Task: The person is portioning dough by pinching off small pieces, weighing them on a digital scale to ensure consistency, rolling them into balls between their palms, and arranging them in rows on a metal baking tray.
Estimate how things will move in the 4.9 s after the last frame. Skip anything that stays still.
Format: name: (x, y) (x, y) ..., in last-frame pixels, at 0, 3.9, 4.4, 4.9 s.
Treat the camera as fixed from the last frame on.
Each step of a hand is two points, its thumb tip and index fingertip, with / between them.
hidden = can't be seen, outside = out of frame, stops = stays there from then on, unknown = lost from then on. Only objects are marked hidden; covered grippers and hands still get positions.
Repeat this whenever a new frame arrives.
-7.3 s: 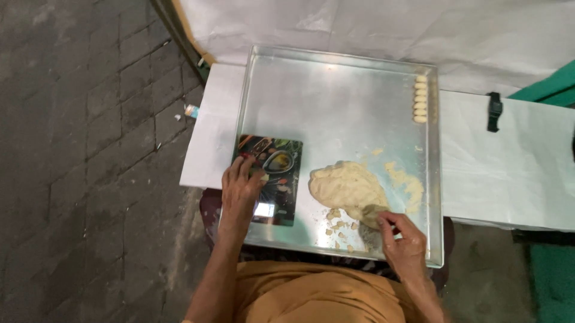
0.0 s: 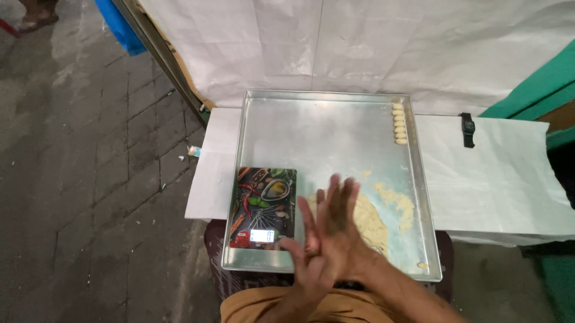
left hand: (280, 241)/(311, 192) (278, 224)/(297, 185) (282, 251)/(310, 195) (279, 279)/(297, 205)
right hand: (322, 300)/(317, 223) (299, 255)/(319, 204) (294, 241)/(314, 198) (310, 225)/(331, 188)

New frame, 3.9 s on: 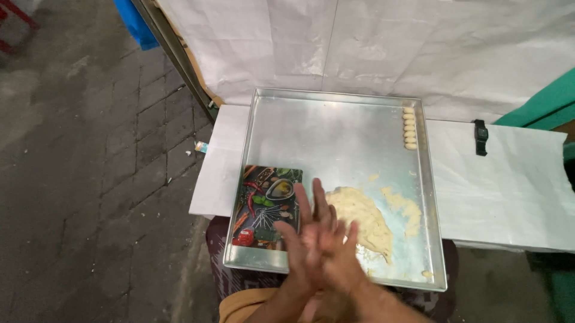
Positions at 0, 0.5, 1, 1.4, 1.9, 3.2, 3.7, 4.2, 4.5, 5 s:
small dough piece: hidden hidden hidden hidden (326, 262) hidden hidden (315, 243) (316, 237) (406, 173)
left hand: (282, 227)/(303, 188) (286, 255)/(315, 199) (282, 283)/(302, 209) (276, 242)/(301, 195) (269, 234)/(296, 192) (273, 246)/(290, 192) (277, 227)/(314, 189) (284, 205)/(314, 185) (277, 207)/(306, 187) (247, 226)/(264, 196)
right hand: (303, 259)/(325, 208) (298, 245)/(320, 201) (314, 229)/(337, 192) (320, 213)/(342, 180) (330, 213)/(350, 187) (255, 238)/(282, 203) (283, 226)/(301, 186) (310, 236)/(315, 181) (316, 248)/(315, 231) (403, 179)/(405, 170)

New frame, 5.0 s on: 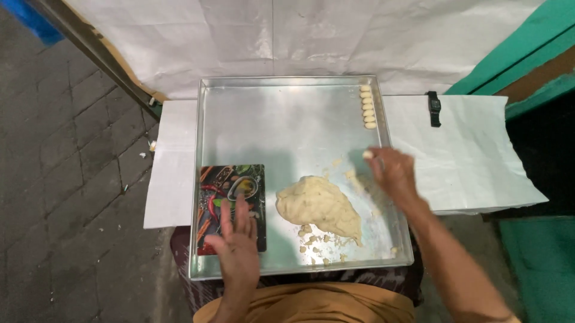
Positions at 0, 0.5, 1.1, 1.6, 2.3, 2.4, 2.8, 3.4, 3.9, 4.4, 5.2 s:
small dough piece: (367, 155) (370, 131) stops
small dough piece: hidden hidden hidden hidden (376, 245) (387, 253) (338, 245) (312, 246) (301, 259) (233, 191) (223, 215)
left hand: (204, 238)/(223, 197) (203, 253)/(211, 215) (204, 256)/(211, 218) (326, 243)/(327, 225) (342, 239)/(356, 224) (348, 242)/(357, 224) (339, 259)/(340, 228) (315, 252)/(314, 249) (312, 265)/(314, 255) (226, 210)/(229, 199) (187, 213)/(185, 199)
right hand: (365, 159)/(366, 150) (374, 135)/(373, 130) (373, 137)/(374, 132) (345, 237)/(358, 215) (375, 250)/(374, 248) (384, 252)/(383, 251) (342, 238)/(344, 232) (320, 247)/(320, 234) (313, 255)/(312, 254) (331, 237)/(326, 236) (327, 232)/(323, 218)

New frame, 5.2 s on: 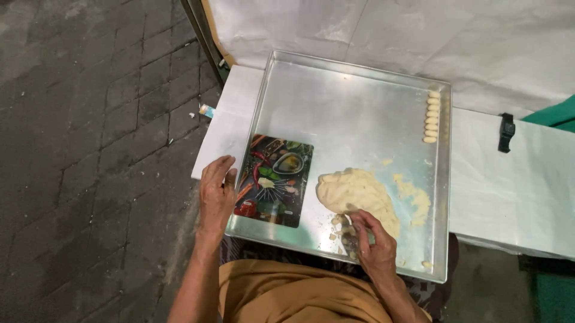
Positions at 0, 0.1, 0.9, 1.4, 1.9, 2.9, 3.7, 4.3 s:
small dough piece: (266, 183) (266, 183) (266, 183) (287, 196) (312, 237) (270, 171) stops
left hand: (234, 171)/(235, 158) (237, 171)/(237, 157) (249, 173)/(253, 160) (283, 204)/(289, 204) (318, 239)/(319, 233) (237, 183)/(234, 164) (246, 178)/(244, 164) (268, 178)/(265, 159)
right hand: (360, 226)/(359, 211) (362, 226)/(364, 212) (366, 228)/(365, 217) (331, 226)/(328, 214) (322, 235)/(321, 236) (351, 233)/(350, 232) stops

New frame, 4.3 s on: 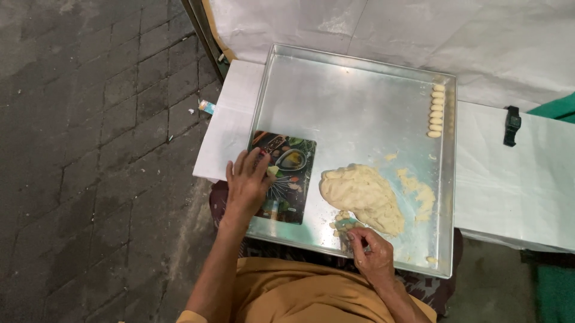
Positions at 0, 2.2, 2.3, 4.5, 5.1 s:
left hand: (272, 176)/(268, 158) (304, 231)/(334, 190) (307, 232)/(340, 194) (314, 229)/(354, 189) (303, 211)/(333, 172)
right hand: (354, 235)/(352, 233) (314, 217)/(339, 181) (322, 215)/(347, 179) (333, 229)/(365, 190) (316, 250)/(346, 215)

